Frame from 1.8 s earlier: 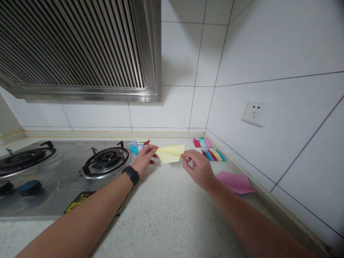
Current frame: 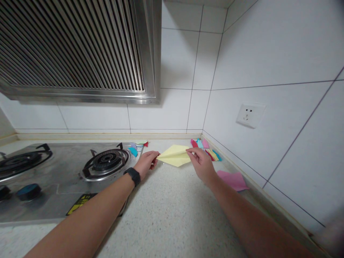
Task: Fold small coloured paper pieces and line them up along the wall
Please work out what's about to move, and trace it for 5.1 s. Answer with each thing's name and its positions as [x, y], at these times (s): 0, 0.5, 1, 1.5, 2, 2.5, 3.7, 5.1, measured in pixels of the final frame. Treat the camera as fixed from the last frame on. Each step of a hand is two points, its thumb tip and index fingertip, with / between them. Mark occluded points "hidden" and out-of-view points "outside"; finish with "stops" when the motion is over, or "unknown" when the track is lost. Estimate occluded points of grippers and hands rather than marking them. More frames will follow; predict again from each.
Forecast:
yellow folded paper airplane: [175, 156] [197, 143] [204, 145] [227, 177] [219, 181] [219, 184] [231, 181] [231, 181]
small blue folded paper: [133, 151] [133, 151] [133, 151] [133, 151] [133, 151] [133, 151] hidden [169, 155]
left hand: [159, 153]/[160, 157] [160, 154]/[163, 160] [162, 157]/[164, 163] [163, 160]/[165, 166] [164, 161]/[166, 167] [166, 162]/[167, 169] [142, 155]/[141, 149] [162, 159]/[164, 159]
right hand: [190, 153]/[187, 150] [199, 151]/[199, 151] [211, 147]/[209, 148] [241, 163]/[239, 166] [227, 176]/[221, 174] [227, 182]/[222, 182] [174, 172]/[169, 169] [176, 158]/[177, 153]

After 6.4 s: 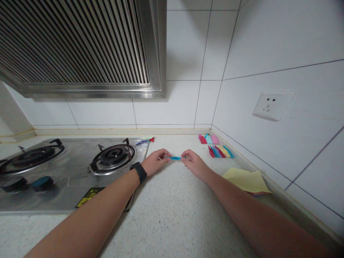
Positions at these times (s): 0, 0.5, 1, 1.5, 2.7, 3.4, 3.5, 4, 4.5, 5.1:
left hand: [171, 160]/[171, 158] [170, 161]/[171, 159] [170, 162]/[172, 160] [171, 162]/[177, 160] [169, 163]/[173, 159] [172, 161]/[174, 158] [172, 161]/[173, 159] [172, 160]/[174, 159] [172, 163]/[175, 161] [166, 155]/[170, 148]

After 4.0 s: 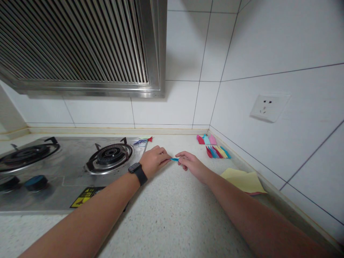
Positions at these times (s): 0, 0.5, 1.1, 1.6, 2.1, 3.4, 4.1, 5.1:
small blue folded paper: [175, 160] [176, 161] [174, 155] [200, 148] [205, 151] stops
small lavender folded paper: [139, 142] [139, 142] [139, 142] [139, 142] [139, 142] [139, 142] hidden [173, 158]
left hand: [170, 160]/[172, 159] [170, 162]/[173, 161] [164, 155]/[169, 148] [160, 160]/[161, 159] [160, 160]/[161, 159] [159, 159]/[160, 156] [147, 141]/[145, 141] [173, 160]/[173, 154]
right hand: [179, 159]/[176, 157] [178, 159]/[176, 157] [183, 156]/[182, 156] [202, 160]/[202, 157] [206, 161]/[208, 161] [173, 175]/[169, 166] [173, 173]/[169, 169] [177, 163]/[176, 158]

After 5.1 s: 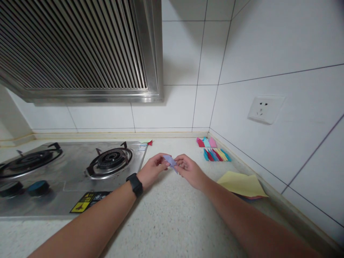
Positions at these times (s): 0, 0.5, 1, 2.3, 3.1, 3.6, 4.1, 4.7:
small lavender folded paper: [170, 161] [173, 160] [173, 160] [173, 162] [176, 161] [171, 162] [172, 161] [175, 153]
left hand: [171, 164]/[172, 158] [168, 162]/[169, 160] [166, 161]/[168, 160] [165, 162]/[170, 161] [168, 164]/[171, 162] [164, 158]/[165, 154] [165, 159]/[166, 159] [162, 157]/[161, 153]
right hand: [175, 167]/[175, 161] [182, 164]/[180, 161] [183, 162]/[181, 161] [183, 163]/[180, 162] [185, 161]/[183, 160] [181, 170]/[181, 164] [184, 166]/[180, 166] [185, 156]/[183, 155]

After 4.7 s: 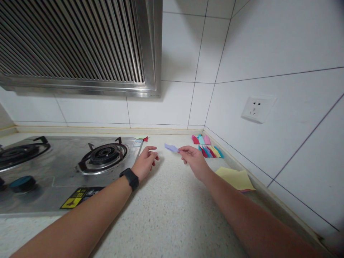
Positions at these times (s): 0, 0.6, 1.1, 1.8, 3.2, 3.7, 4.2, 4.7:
small lavender folded paper: [171, 148] [172, 142] [188, 133] [194, 148] hidden [198, 150] stops
small light green folded paper: [140, 139] [140, 139] [140, 139] [140, 139] [140, 139] [149, 139] [157, 138] [166, 138]
left hand: [157, 153]/[157, 149] [160, 158]/[161, 155] [161, 160]/[163, 158] [163, 162]/[164, 163] [164, 163]/[165, 165] [152, 145]/[154, 142] unknown
right hand: [180, 152]/[179, 151] [184, 150]/[183, 146] [200, 144]/[198, 138] [201, 154]/[195, 150] [186, 156]/[183, 152] [172, 169]/[168, 164] stops

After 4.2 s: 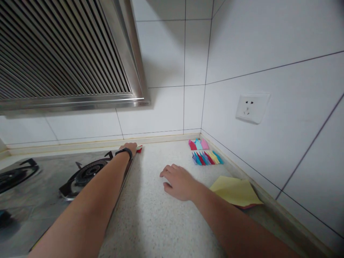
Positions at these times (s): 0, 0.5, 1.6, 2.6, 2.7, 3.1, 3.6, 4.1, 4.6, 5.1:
small light green folded paper: [146, 151] [155, 149] [158, 177] [156, 172] [156, 173] [157, 172] [159, 171] [156, 175] [158, 173] [158, 172]
right hand: [165, 184]/[162, 178] [166, 183]/[163, 177] [163, 173]/[165, 171] [166, 173]/[166, 172] [167, 173]/[166, 173] [169, 172]/[168, 170] [174, 170]/[172, 169] [168, 170]/[167, 168] [169, 165]/[169, 167] [167, 170]/[168, 166]

